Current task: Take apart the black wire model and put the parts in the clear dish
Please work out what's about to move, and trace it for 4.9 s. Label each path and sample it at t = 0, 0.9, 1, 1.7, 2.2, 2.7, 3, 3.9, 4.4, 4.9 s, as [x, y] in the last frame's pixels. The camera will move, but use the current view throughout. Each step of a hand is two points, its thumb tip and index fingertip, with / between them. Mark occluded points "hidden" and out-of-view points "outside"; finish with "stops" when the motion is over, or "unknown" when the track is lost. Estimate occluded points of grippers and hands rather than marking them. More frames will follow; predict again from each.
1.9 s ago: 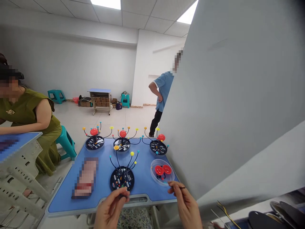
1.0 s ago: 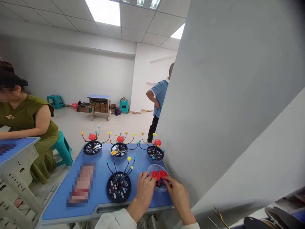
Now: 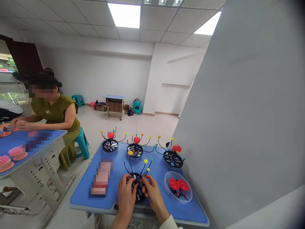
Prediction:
small yellow ball: [148, 170] [159, 174] [159, 178] [167, 197] [188, 177] [190, 183] [192, 186] stops
curved black rod: [143, 176] [155, 184] [155, 188] [155, 195] [158, 187] [160, 195] [162, 199] hidden hidden [198, 187]
left hand: [189, 180]/[191, 180] [196, 191]/[196, 184] [199, 194]/[201, 191] [210, 205]/[210, 204] [210, 207]/[205, 203] [216, 212]/[204, 203] [211, 216]/[205, 202] unknown
right hand: [197, 174]/[199, 178] [206, 184]/[206, 189] [206, 190]/[205, 194] [212, 205]/[211, 205] [240, 188]/[239, 189] [212, 206]/[209, 203] [210, 208]/[207, 211] unknown

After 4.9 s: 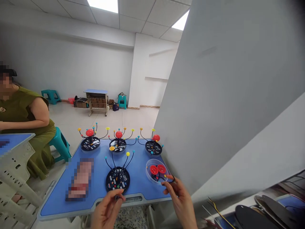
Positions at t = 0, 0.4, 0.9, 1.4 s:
left hand: [180, 193]/[181, 188] [205, 173]/[210, 171] [208, 181]/[214, 179] [171, 178]/[172, 176]
right hand: [223, 179]/[221, 176] [220, 171]/[216, 166] [219, 173]/[216, 170] [188, 174]/[187, 173]

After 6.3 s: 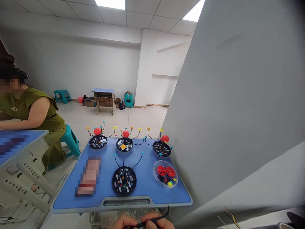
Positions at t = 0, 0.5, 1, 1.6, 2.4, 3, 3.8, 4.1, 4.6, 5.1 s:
long curved black rod: [118, 164] [118, 164] [118, 164] [118, 164] [118, 164] [118, 164] [120, 162] [119, 162] [128, 167] [139, 198]
small blue ball: [115, 155] [115, 155] [115, 155] [115, 155] [115, 155] [115, 155] [119, 153] [119, 152] [132, 157] [149, 185]

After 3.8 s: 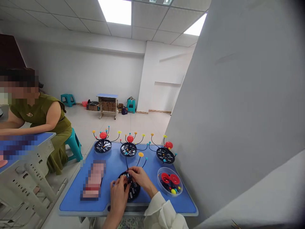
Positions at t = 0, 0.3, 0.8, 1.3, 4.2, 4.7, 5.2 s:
long curved black rod: [127, 164] [127, 164] [137, 168] [147, 199] hidden hidden hidden
small blue ball: [127, 155] [127, 153] [141, 158] [159, 186] hidden hidden hidden
left hand: [182, 180]/[184, 180] [181, 181]/[185, 180] [182, 182]/[184, 176] [186, 197]/[188, 199] unknown
right hand: [181, 169]/[181, 170] [182, 166]/[181, 169] [189, 169]/[189, 173] [209, 188]/[204, 183] unknown

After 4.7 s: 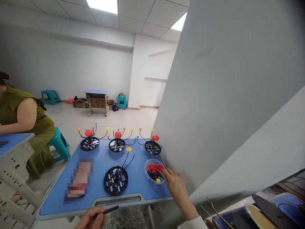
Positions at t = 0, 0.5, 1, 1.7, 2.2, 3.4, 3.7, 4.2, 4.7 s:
black arm with orange ringed planet: [125, 160] [125, 160] [125, 160] [125, 160] [125, 160] [120, 167] [114, 167] [115, 167] [119, 162]
right hand: [216, 168]/[215, 174] [214, 164]/[213, 170] [211, 178]/[208, 179] [206, 173]/[202, 172] [178, 165]/[175, 163] [176, 164]/[174, 165] [176, 163]/[175, 164] [177, 161]/[181, 160] [178, 157]/[179, 157]

